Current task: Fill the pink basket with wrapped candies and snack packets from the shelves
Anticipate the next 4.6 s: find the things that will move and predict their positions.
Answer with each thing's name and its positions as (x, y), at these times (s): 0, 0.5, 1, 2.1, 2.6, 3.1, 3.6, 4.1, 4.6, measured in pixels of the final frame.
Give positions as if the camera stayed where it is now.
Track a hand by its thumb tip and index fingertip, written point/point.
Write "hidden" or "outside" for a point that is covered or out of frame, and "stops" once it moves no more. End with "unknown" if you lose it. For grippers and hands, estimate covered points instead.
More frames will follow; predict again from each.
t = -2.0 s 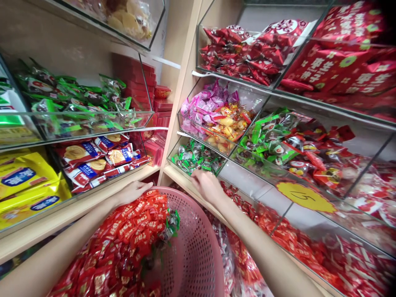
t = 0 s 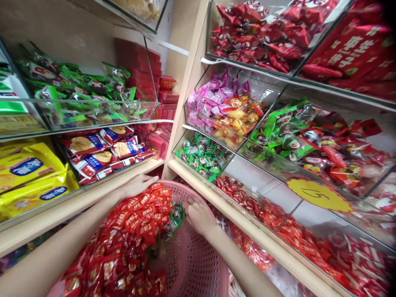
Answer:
pink perforated basket: (156, 250) (158, 246) (157, 248) (159, 239) (159, 236) (160, 232) (159, 239) (159, 244) (158, 245)
green-wrapped candy: hidden hidden (207, 165) (185, 207) (186, 209) hidden hidden hidden hidden
green-wrapped candy: hidden hidden hidden hidden hidden hidden (205, 159) (178, 207) (176, 204)
right hand: (190, 210)/(184, 209) (189, 194)/(189, 191) (205, 170)/(205, 171) (189, 202)/(187, 204) (191, 203)/(188, 207) (204, 168)/(197, 166) (208, 162)/(205, 160) (182, 210)/(180, 204) (179, 208)/(179, 201)

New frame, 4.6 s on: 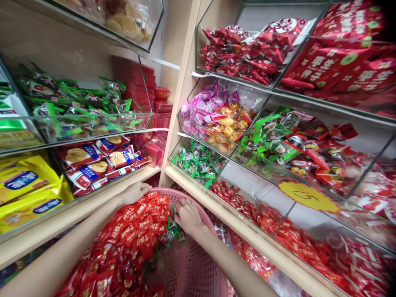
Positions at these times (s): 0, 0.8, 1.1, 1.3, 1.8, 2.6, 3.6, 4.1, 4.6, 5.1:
green-wrapped candy: hidden hidden (191, 168) (192, 168) (162, 244) (143, 254) hidden hidden hidden hidden
green-wrapped candy: hidden hidden hidden hidden hidden hidden (205, 157) (198, 178) (160, 250) (157, 247)
right hand: (176, 216)/(176, 209) (189, 177)/(185, 174) (188, 172)/(189, 163) (190, 171)/(191, 161) (169, 242)/(166, 241) (149, 266)/(147, 265) (203, 167)/(203, 165) (201, 183)/(200, 180) (171, 246)/(164, 247) (171, 243)/(160, 244)

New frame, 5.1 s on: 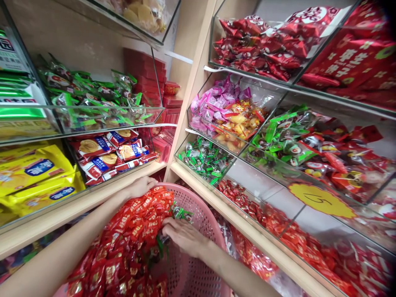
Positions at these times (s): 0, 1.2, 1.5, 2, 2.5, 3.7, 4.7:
pink perforated basket: (159, 252) (160, 249) (159, 247) (160, 246) (159, 247) (159, 246) (160, 240)
green-wrapped candy: hidden hidden hidden hidden (216, 159) (182, 198) hidden
right hand: (175, 236)/(164, 236) (150, 246)/(158, 230) (149, 244)/(157, 228) (157, 238)/(164, 226) (213, 167)/(213, 169) (186, 197)/(186, 198) (200, 155)/(198, 156)

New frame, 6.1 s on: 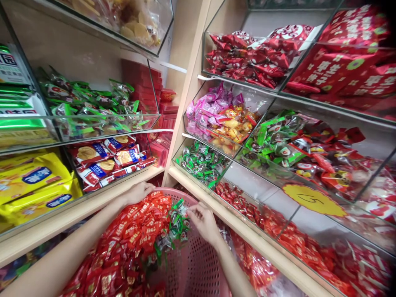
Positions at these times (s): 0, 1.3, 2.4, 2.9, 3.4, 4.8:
green-wrapped candy: hidden hidden (204, 169) (166, 255) (158, 251) hidden
right hand: (190, 212)/(187, 215) (188, 215)/(184, 211) (201, 171)/(209, 158) (179, 260)/(174, 261) (164, 265)/(166, 265) (181, 178)/(179, 182)

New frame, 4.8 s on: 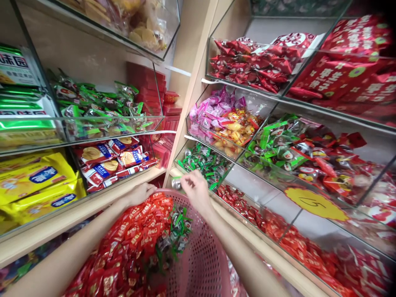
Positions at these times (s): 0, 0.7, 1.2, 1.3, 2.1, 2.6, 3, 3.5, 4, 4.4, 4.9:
pink perforated basket: (158, 257) (160, 255) (160, 248) (160, 247) (160, 230) (162, 231) (161, 238) (161, 239) (159, 247) (159, 252) (158, 252)
green-wrapped candy: (177, 181) (175, 219) hidden hidden hidden hidden hidden hidden hidden hidden hidden
green-wrapped candy: hidden hidden hidden hidden hidden (196, 147) (191, 151) (190, 158) (185, 184) (181, 207) (172, 218)
right hand: (185, 179)/(182, 183) (179, 220)/(180, 225) (200, 161)/(200, 156) (200, 156)/(203, 149) unknown

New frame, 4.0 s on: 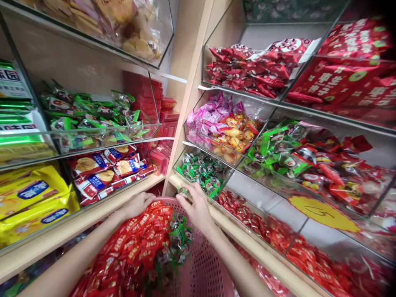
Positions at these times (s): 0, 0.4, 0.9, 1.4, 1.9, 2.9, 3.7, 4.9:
green-wrapped candy: (184, 193) (180, 217) (171, 229) hidden hidden hidden hidden hidden
green-wrapped candy: hidden hidden hidden hidden (211, 169) (180, 219) hidden hidden
green-wrapped candy: hidden hidden hidden hidden hidden hidden (218, 179) (187, 222)
right hand: (181, 196)/(182, 185) (174, 223)/(177, 217) (165, 237)/(167, 220) (187, 202)/(185, 194) (207, 176)/(206, 178) (184, 222)/(183, 223) (219, 182)/(216, 184) (190, 210)/(191, 210)

